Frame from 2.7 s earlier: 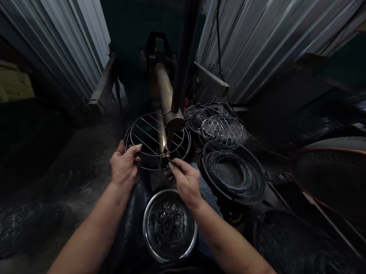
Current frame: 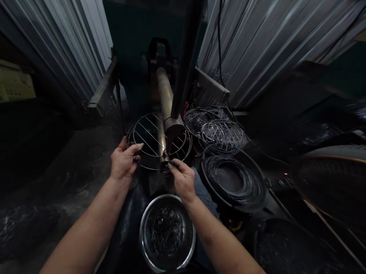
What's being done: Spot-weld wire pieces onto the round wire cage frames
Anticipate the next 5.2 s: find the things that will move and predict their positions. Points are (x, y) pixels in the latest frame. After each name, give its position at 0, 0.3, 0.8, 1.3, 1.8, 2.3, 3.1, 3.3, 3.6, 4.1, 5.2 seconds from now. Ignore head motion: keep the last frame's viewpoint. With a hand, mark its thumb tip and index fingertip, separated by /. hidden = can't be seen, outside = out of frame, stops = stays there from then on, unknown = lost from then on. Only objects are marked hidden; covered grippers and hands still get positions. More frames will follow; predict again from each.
round wire cage frame: (159, 141) (159, 140) (158, 141) (158, 143) (159, 143) (160, 143) (162, 145) (162, 141) (153, 145) (151, 146) (150, 145)
left hand: (143, 144)/(133, 142) (143, 145)/(133, 138) (143, 145)/(133, 142) (143, 146)/(131, 140) (143, 146)/(132, 140) (143, 144)/(132, 140) (142, 140)/(134, 136) (139, 135)/(134, 133) (135, 147)/(124, 147) (133, 150)/(121, 150) (133, 152)/(122, 152)
right hand: (168, 165)/(167, 163) (168, 164)/(167, 162) (169, 162)/(167, 161) (167, 165)/(165, 164) (168, 165)/(167, 165) (168, 159)/(167, 162) (170, 166)/(166, 161) (174, 173)/(172, 162) (162, 223)/(156, 220) (154, 251)/(153, 243) (198, 205)/(202, 203)

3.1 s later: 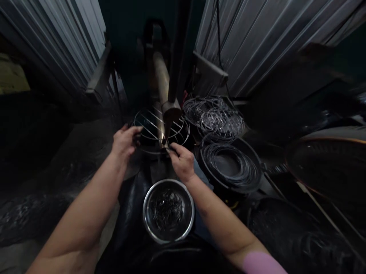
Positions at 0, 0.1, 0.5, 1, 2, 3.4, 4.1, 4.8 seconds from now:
round wire cage frame: (161, 131) (160, 127) (152, 131) (150, 132) (149, 131) (153, 127) (153, 126) (154, 130)
short wire piece: hidden hidden hidden hidden (197, 182) (166, 146) (166, 144) (172, 148)
left hand: (142, 126)/(133, 123) (138, 121)/(133, 121) (135, 133)/(124, 134) (133, 135)/(121, 137) (133, 137)/(123, 138) (143, 136)/(132, 134) (144, 134)/(132, 133) (141, 129)/(129, 127)
right hand: (169, 151)/(166, 146) (173, 157)/(171, 146) (164, 202)/(158, 201) (157, 226)/(156, 220) (196, 185)/(200, 184) (166, 149)/(164, 148) (167, 147)/(165, 146) (173, 149)/(170, 148)

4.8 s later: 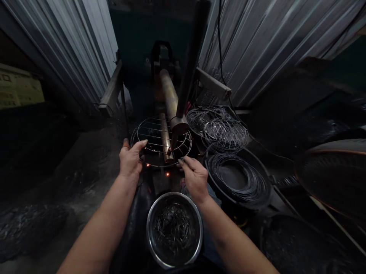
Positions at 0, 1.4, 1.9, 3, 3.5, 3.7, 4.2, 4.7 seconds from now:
short wire piece: (178, 160) (170, 156) (170, 154) (178, 155) (179, 156) (179, 156) (176, 156) (173, 157)
left hand: (148, 140)/(135, 138) (150, 144)/(138, 142) (151, 142)/(138, 142) (151, 143)/(138, 139) (151, 142)/(137, 139) (151, 142)/(138, 139) (148, 134)/(139, 131) (141, 137)/(135, 135)
right hand: (179, 161)/(176, 160) (172, 159)/(170, 157) (172, 156)/(169, 156) (181, 159)/(176, 157) (182, 158)/(176, 157) (182, 159)/(177, 158) (194, 160)/(191, 151) (176, 161)/(172, 160)

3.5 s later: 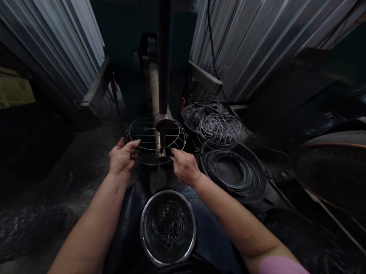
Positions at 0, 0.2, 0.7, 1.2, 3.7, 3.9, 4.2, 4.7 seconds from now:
round wire cage frame: (156, 140) (157, 139) (157, 139) (152, 142) hidden (146, 156) (149, 152) (148, 150)
left hand: (140, 141)/(127, 139) (141, 141)/(128, 139) (138, 134)/(130, 131) (131, 136)/(125, 135) unknown
right hand: (174, 157)/(168, 156) (174, 157)/(169, 157) (186, 158)/(183, 149) (167, 161)/(164, 159) (186, 219)/(179, 221) (182, 227)/(173, 229) (175, 218)/(171, 218) (163, 229)/(163, 224)

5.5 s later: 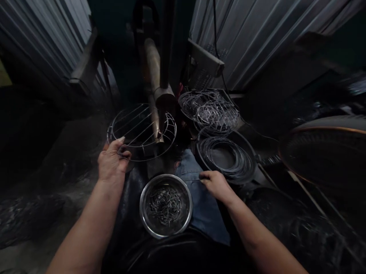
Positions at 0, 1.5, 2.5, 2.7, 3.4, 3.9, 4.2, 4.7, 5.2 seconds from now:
round wire cage frame: (142, 132) (143, 126) (146, 125) (146, 123) (149, 126) (148, 127) (145, 126) (144, 128) (144, 124)
short wire piece: (198, 178) (161, 143) (160, 139) (160, 137) hidden hidden hidden hidden hidden
short wire piece: hidden hidden hidden hidden hidden hidden (162, 173) (159, 146) (160, 140)
left hand: (126, 141)/(115, 143) (126, 135)/(116, 134) (130, 129)/(119, 133) (131, 128)/(121, 131) (130, 126)/(121, 128) (129, 126)/(118, 125) (127, 131)/(116, 132) (129, 136)/(118, 135) (129, 132)/(117, 130)
right hand: (200, 182)/(193, 181) (161, 145)/(159, 144) (162, 141)/(161, 140) (162, 139)/(161, 139) (164, 186)/(161, 187) (168, 195)/(164, 195) (164, 175)/(159, 174) (160, 147)/(158, 146) (160, 141)/(160, 140)

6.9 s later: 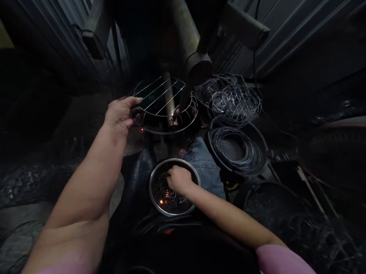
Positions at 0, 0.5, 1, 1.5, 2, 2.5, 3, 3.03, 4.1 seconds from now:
round wire cage frame: (165, 104) (159, 104) (156, 103) (162, 99) (164, 98) (164, 99) (167, 99) (168, 100) (165, 102)
short wire piece: hidden hidden (174, 124) (177, 121) (176, 119) (177, 117) (178, 122) (178, 122) hidden
left hand: (141, 98)/(130, 96) (137, 108)/(125, 110) (138, 113)/(125, 114) (147, 109)/(134, 108) (148, 106)/(136, 106) (149, 103)/(137, 108) (151, 105)/(136, 106) (151, 105)/(136, 106) (146, 104)/(133, 103)
right hand: (169, 176)/(170, 177) (172, 178)/(166, 176) (176, 127)/(173, 126) (178, 124)/(174, 122) (178, 121)/(174, 121) (179, 118)/(175, 118) (178, 123)/(176, 123) (179, 124)/(176, 123) (176, 152)/(170, 153)

